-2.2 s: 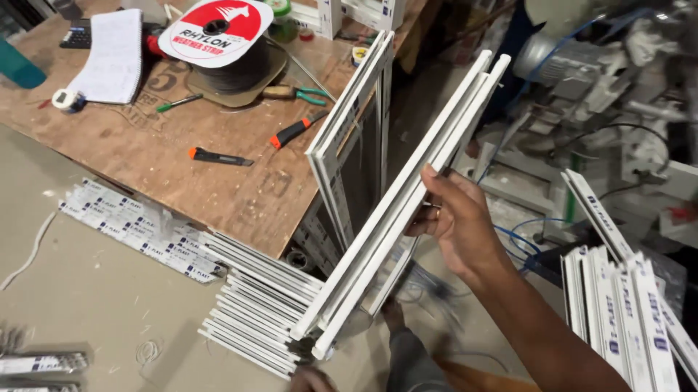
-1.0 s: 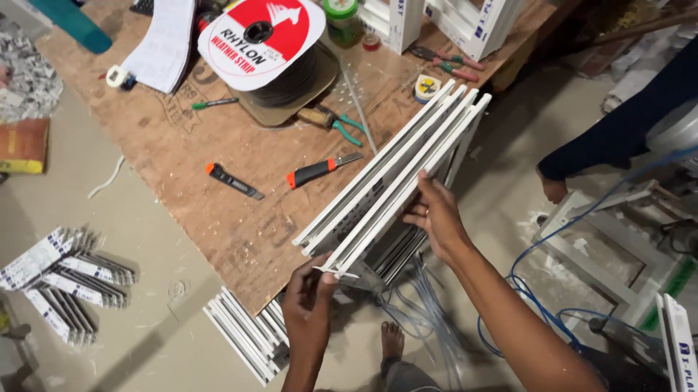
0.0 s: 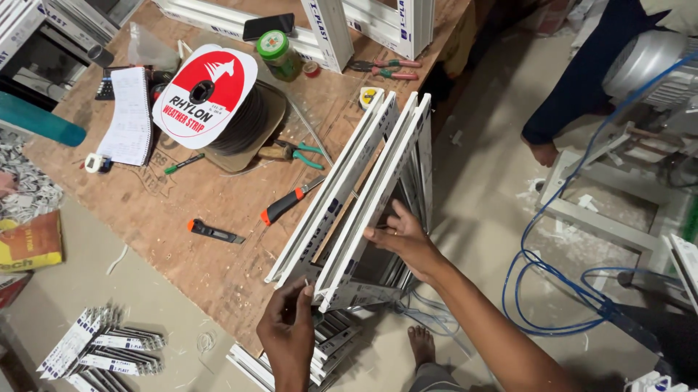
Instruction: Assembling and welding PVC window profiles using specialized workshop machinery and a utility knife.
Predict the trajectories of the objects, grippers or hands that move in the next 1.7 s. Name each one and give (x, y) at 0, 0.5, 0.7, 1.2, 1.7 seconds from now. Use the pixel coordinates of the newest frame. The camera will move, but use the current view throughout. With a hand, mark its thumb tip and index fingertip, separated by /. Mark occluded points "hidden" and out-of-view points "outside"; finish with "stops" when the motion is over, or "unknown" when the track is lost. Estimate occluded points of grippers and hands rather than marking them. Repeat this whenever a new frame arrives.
white PVC window frame: (373, 201) (379, 203) (372, 201) (364, 192) (357, 191)
thin white plastic strip: (314, 287) (283, 314) (339, 350) hidden hidden
left hand: (309, 289)/(305, 281) (252, 314)/(249, 310) (314, 339)/(307, 323) (320, 287)/(265, 274) (319, 287)/(268, 278)
right hand: (369, 232)/(396, 202) (371, 232)/(394, 201) (363, 228)/(381, 196) (344, 197)/(353, 181) (378, 170)/(359, 158)

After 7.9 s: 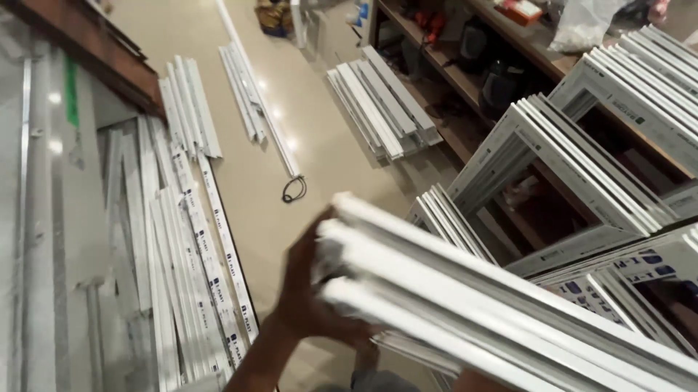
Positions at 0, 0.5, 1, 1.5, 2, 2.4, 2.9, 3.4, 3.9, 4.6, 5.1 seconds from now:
white PVC window frame: (491, 343) (345, 169) (395, 62) (487, 41) (523, 59) (544, 81) (552, 79) (536, 79) (547, 80) (548, 81) (550, 75)
white PVC window frame: (513, 305) (332, 139) (379, 36) (482, 25) (523, 45) (553, 69) (560, 69) (551, 68) (560, 71) (560, 71) (563, 66)

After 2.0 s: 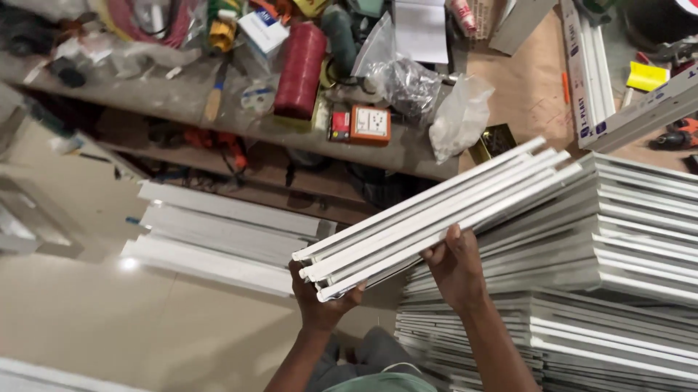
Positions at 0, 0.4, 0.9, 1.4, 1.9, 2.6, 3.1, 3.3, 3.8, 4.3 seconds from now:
white PVC window frame: (445, 226) (468, 215) (469, 202) (447, 204) (466, 208) (458, 197) (456, 191) (461, 189) (456, 180) (428, 175)
white PVC window frame: (425, 205) (461, 190) (463, 180) (449, 181) (468, 185) (459, 176) (457, 169) (460, 167) (457, 159) (431, 152)
left hand: (364, 283)/(317, 254) (370, 219)/(353, 181) (374, 188)/(361, 140) (356, 195)/(351, 157) (374, 188)/(366, 153) (379, 176)/(370, 142) (378, 168)/(375, 144) (377, 172)/(371, 141) (379, 177)/(353, 127) (338, 241)/(311, 210)
right hand: (463, 232)/(445, 252) (470, 196)/(452, 193) (468, 175)/(452, 192) (452, 168)/(433, 185) (465, 171)/(455, 181) (482, 166)/(466, 181) (478, 156)/(466, 163) (480, 155)/(465, 162) (465, 241)/(470, 248) (466, 326)/(437, 324)

